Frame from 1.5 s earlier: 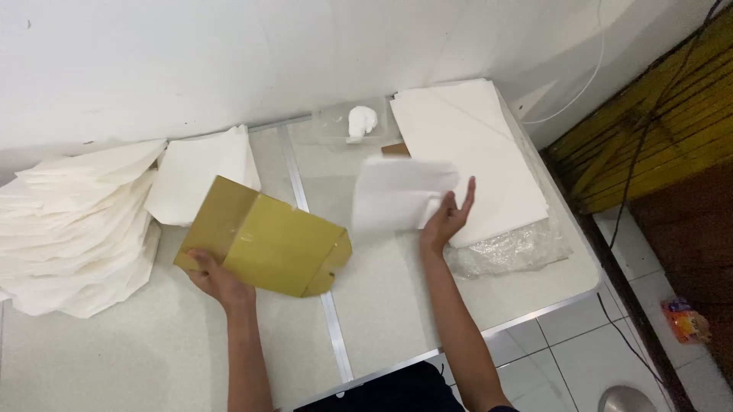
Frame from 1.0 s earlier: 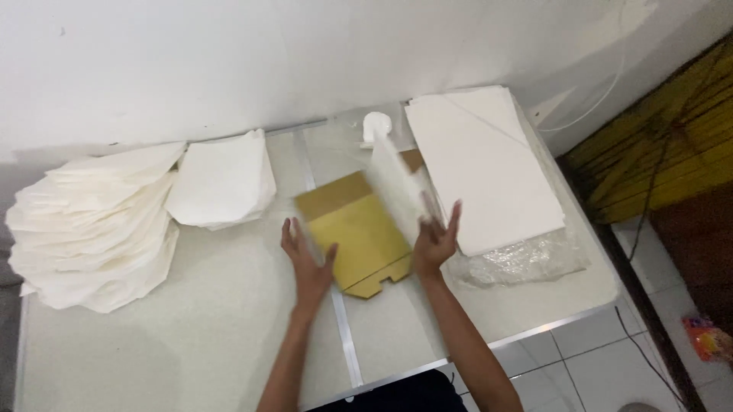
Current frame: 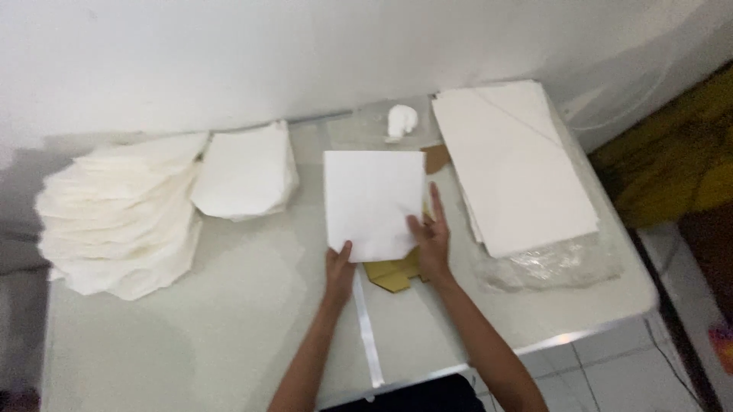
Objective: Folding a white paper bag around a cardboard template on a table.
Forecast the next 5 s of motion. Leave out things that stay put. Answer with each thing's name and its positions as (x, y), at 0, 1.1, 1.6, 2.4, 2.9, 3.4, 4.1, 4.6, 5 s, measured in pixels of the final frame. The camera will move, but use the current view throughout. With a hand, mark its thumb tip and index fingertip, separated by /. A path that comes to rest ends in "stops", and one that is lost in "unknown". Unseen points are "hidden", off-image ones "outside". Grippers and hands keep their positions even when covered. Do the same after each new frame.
yellow cardboard template: (392, 268) (392, 268) (392, 268) (396, 227) (310, 223) (365, 229) (371, 215) stops
folded white paper bag: (373, 205) (231, 153) (245, 151) stops
white paper sheet: (515, 165) (515, 165) (515, 165) (523, 187) (419, 217) (351, 253) (361, 248) stops
left hand: (351, 236)/(348, 224) (376, 252)/(361, 223) (378, 245)/(347, 219) (399, 264)/(359, 228) (316, 279)/(255, 263) (359, 255)/(324, 236) (347, 235)/(328, 211) stops
right hand: (408, 214)/(436, 183) (231, 204)/(242, 136) (369, 177)/(377, 148) (490, 198)/(506, 164) (390, 258)/(383, 228) (419, 232)/(441, 200) (413, 216)/(432, 185) (403, 222)/(426, 188) (398, 227)/(419, 194)

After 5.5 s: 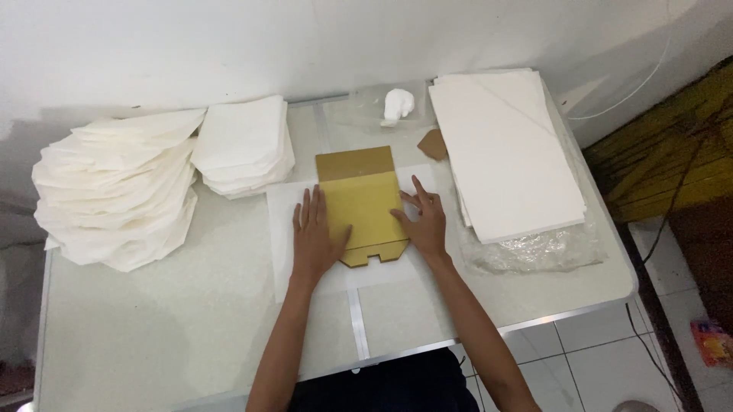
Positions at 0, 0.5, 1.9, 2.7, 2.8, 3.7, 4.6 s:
left hand: (350, 227)/(326, 193) (378, 259)/(366, 209) (377, 257)/(366, 208) (378, 258)/(366, 211) (377, 257)/(365, 212) (353, 231)/(362, 210) (358, 231)/(341, 200)
right hand: (392, 211)/(413, 178) (392, 211)/(409, 175) (394, 211)/(408, 181) (393, 211)/(409, 181) (393, 212)/(408, 181) (424, 205)/(444, 172) (380, 207)/(378, 177)

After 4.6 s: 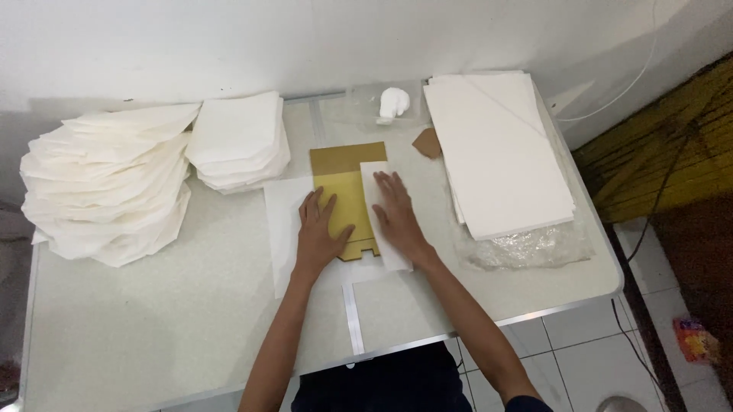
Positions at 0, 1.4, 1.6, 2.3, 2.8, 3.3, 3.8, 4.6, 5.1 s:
left hand: (353, 228)/(336, 197) (351, 215)/(316, 187) (351, 215)/(317, 187) (345, 212)/(318, 187) (349, 209)/(351, 181) (374, 189)/(386, 176) (378, 190)/(392, 170) (405, 193)/(391, 167) (394, 187)/(377, 163)
right hand: (375, 203)/(373, 173) (360, 213)/(361, 182) (362, 211)/(363, 181) (369, 210)/(373, 177) (369, 211)/(375, 178) (373, 215)/(406, 166) (389, 184)/(422, 127) (408, 260)/(421, 182) (410, 270)/(419, 194)

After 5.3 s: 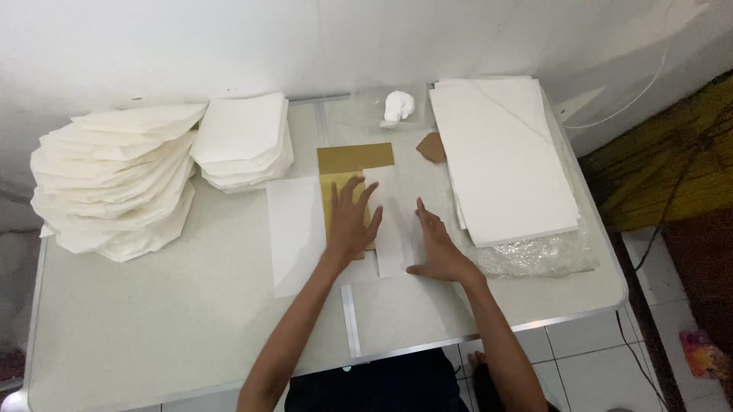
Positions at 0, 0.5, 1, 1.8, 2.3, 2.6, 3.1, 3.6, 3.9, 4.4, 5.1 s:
left hand: (380, 207)/(378, 182) (378, 232)/(366, 204) (383, 236)/(375, 203) (382, 235)/(376, 203) (383, 235)/(376, 204) (383, 235)/(376, 203) (383, 236)/(367, 206) (384, 237)/(361, 208) stops
right hand: (408, 273)/(417, 199) (389, 144)/(402, 105) (392, 149)/(386, 129) (385, 189)/(371, 181) (381, 196)/(362, 167) (392, 198)/(375, 152) (389, 207)/(369, 194) (391, 210)/(366, 193) (389, 206)/(361, 180) (386, 207)/(363, 178) (382, 208)/(361, 167)

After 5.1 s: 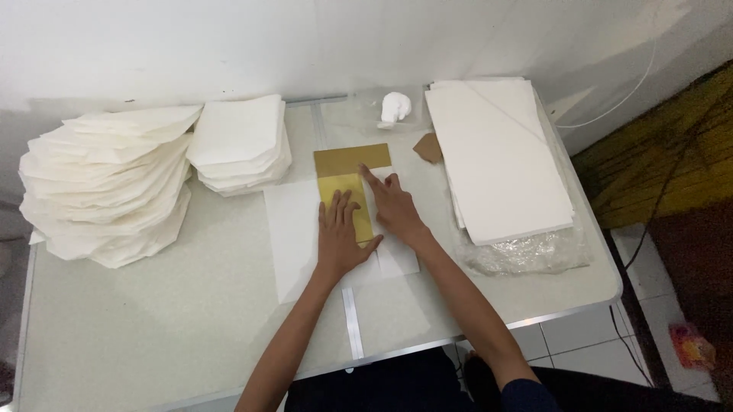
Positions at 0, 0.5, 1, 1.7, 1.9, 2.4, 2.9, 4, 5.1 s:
left hand: (383, 236)/(359, 207) (383, 236)/(358, 205) (384, 235)/(358, 202) (381, 233)/(355, 190) (381, 232)/(354, 190) (381, 231)/(354, 189) (381, 232)/(355, 187) (385, 243)/(370, 190) (382, 243)/(374, 195)
right hand: (381, 207)/(360, 167) (393, 212)/(369, 199) (394, 216)/(370, 206) (396, 221)/(374, 210) (393, 221)/(370, 209) (395, 222)/(373, 212) (386, 226)/(364, 187) (396, 224)/(374, 214) (395, 228)/(375, 217)

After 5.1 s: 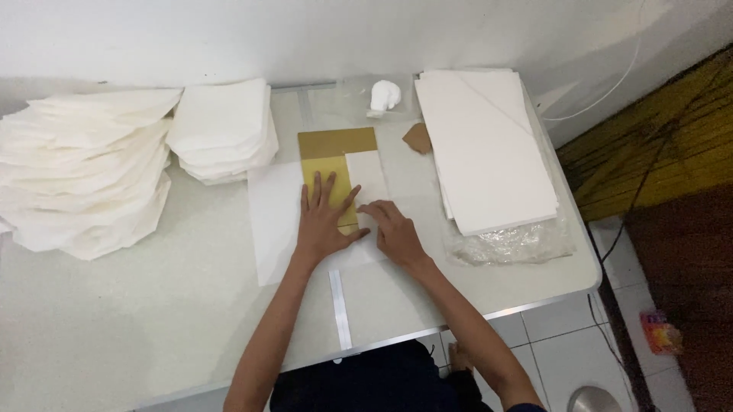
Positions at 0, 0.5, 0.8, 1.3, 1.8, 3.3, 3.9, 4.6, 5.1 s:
right hand: (382, 220)/(362, 209) (381, 227)/(364, 226) (385, 226)/(361, 216) (383, 226)/(361, 217) (386, 225)/(362, 219) (383, 144)/(390, 122) (375, 129)/(377, 106) (377, 219)/(362, 220) (385, 218)/(368, 221)

